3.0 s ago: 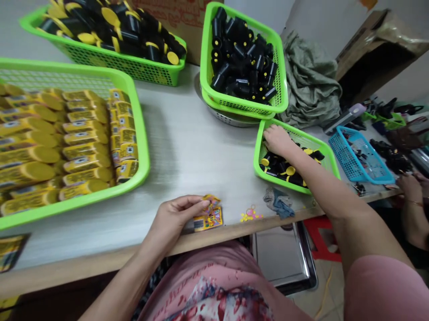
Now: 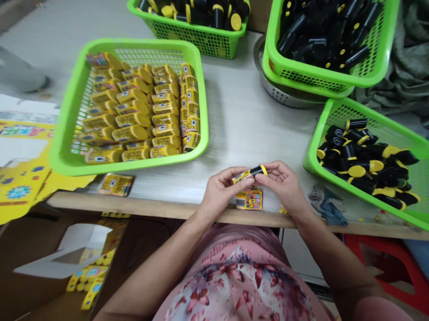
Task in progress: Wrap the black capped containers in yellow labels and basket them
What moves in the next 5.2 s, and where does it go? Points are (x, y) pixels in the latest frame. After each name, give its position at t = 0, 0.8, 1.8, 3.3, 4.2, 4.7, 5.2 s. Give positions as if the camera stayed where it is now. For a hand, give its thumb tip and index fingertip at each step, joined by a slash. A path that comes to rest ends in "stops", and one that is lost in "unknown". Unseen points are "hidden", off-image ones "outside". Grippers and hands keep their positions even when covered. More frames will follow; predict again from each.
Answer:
black container with yellow cap: (257, 171) (258, 172) (257, 169) (252, 180) (237, 175) (160, 62) (137, 71)
yellow sleeve label: (242, 177) (242, 177) (243, 175) (251, 182) (237, 176) (160, 62) (137, 71)
left hand: (257, 182)/(251, 174) (255, 183)/(248, 171) (253, 180)/(247, 171) (252, 175)/(257, 183) (252, 188)/(247, 165) (216, 202)/(227, 178) (233, 200)/(237, 183)
right hand: (255, 179)/(262, 171) (258, 177)/(262, 169) (257, 177)/(258, 162) (250, 191)/(261, 165) (256, 193)/(240, 174) (149, 67)/(155, 56) (127, 60)/(131, 55)

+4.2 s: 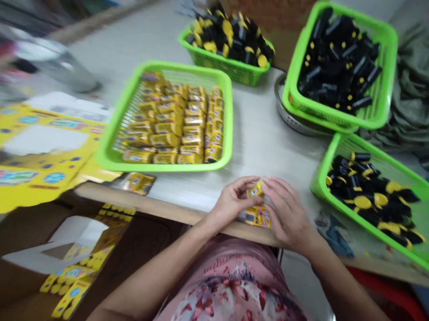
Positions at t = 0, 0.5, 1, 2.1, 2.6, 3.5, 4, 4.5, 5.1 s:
black container with yellow cap: (255, 189) (218, 96) (187, 94) (180, 98) (178, 96) (180, 90) (182, 86) stops
yellow sleeve label: (255, 190) (218, 96) (187, 94) (180, 98) (178, 96) (180, 90) (182, 86) stops
small stack of flat yellow labels: (258, 217) (258, 217) (258, 217) (258, 217) (258, 217) (258, 217) (258, 217) (260, 213) (260, 204)
left hand: (268, 203)/(263, 181) (235, 212)/(242, 191) (244, 212)/(248, 197) (237, 205)/(242, 195) (237, 203)/(240, 197) (297, 225)/(301, 224) (322, 224)/(323, 224) (244, 199)/(244, 197) (254, 210)/(256, 199)
right hand: (269, 209)/(261, 189) (204, 97)/(208, 88) (177, 83)/(179, 80) (169, 101)/(170, 102) (166, 112)/(173, 111) (333, 226)/(330, 226) (336, 226)/(334, 227) (270, 216)/(259, 211) (269, 207)/(259, 199)

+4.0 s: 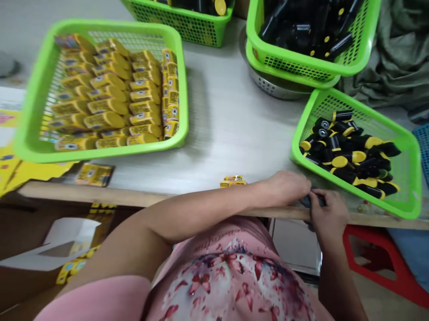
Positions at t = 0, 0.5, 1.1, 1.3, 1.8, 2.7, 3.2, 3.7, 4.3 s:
black container with yellow cap: hidden hidden hidden hidden hidden hidden hidden (264, 148) (248, 162)
left hand: (299, 192)/(300, 192) (208, 176)/(210, 175) (226, 187)/(228, 175) (232, 187)/(230, 167) (228, 187)/(229, 165) (239, 174)/(235, 176) (236, 173)/(234, 175) (236, 171)/(239, 176) (239, 184)/(240, 177)
right hand: (314, 192)/(312, 194) (244, 191)/(231, 188) (243, 182)/(233, 175) (240, 180)/(235, 166) (236, 186)/(235, 165) (260, 166)/(255, 157) (337, 115)/(332, 118) (273, 137)/(274, 136) (251, 154)/(250, 155)

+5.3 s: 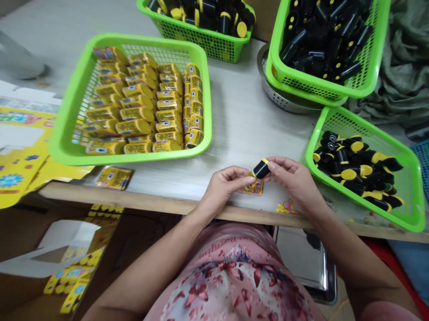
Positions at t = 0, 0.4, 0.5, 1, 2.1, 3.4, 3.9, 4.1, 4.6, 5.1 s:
black container with yellow cap: (261, 169) (257, 168) (255, 169) (253, 180) (245, 181) (170, 52) (143, 56) stops
yellow sleeve label: (250, 177) (246, 176) (246, 176) (251, 183) (244, 182) (170, 52) (143, 56) stops
small stack of flat yellow labels: (253, 187) (253, 187) (253, 187) (253, 187) (253, 187) (243, 190) (241, 188) (240, 187) (237, 184) (249, 189)
left hand: (257, 179)/(253, 176) (258, 180)/(255, 173) (258, 178)/(255, 174) (257, 177)/(258, 183) (253, 178)/(252, 179) (230, 206)/(236, 188) unknown
right hand: (267, 164)/(265, 163) (262, 167)/(262, 162) (260, 169)/(261, 164) (262, 176)/(256, 165) (250, 188)/(247, 165) (174, 59)/(177, 51) (143, 57)/(146, 52) (142, 60)/(150, 57) (191, 100)/(199, 105) (264, 195)/(249, 184)

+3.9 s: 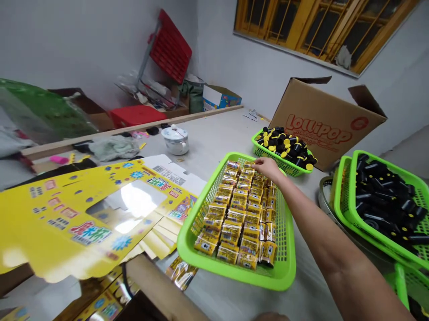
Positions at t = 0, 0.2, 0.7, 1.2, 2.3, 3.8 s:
right hand: (250, 167)/(252, 164) (248, 168)/(252, 166) (298, 228)/(299, 231) outside outside outside

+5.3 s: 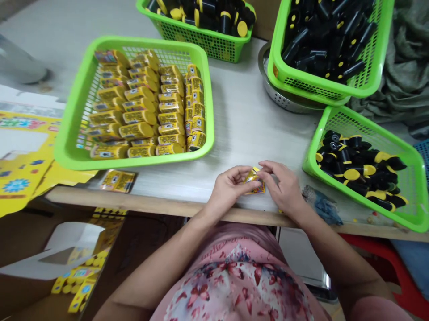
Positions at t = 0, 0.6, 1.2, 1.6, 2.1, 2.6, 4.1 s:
black container with yellow cap: (253, 175) (251, 180) (250, 177) (235, 177) (168, 49) (187, 68) (166, 60)
yellow sleeve label: (251, 177) (250, 181) (250, 178) (235, 177) (168, 49) (187, 68) (166, 60)
left hand: (265, 185)/(256, 172) (255, 175)/(260, 180) (258, 177)/(252, 168) (243, 193)/(241, 156) (235, 195)/(239, 178) (236, 192)/(240, 180) (237, 192)/(242, 185)
right hand: (256, 180)/(257, 164) (252, 190)/(259, 160) (250, 186)/(247, 162) (253, 177)/(227, 170) (167, 52)/(167, 44) (183, 51)/(178, 49) (181, 65)/(167, 56)

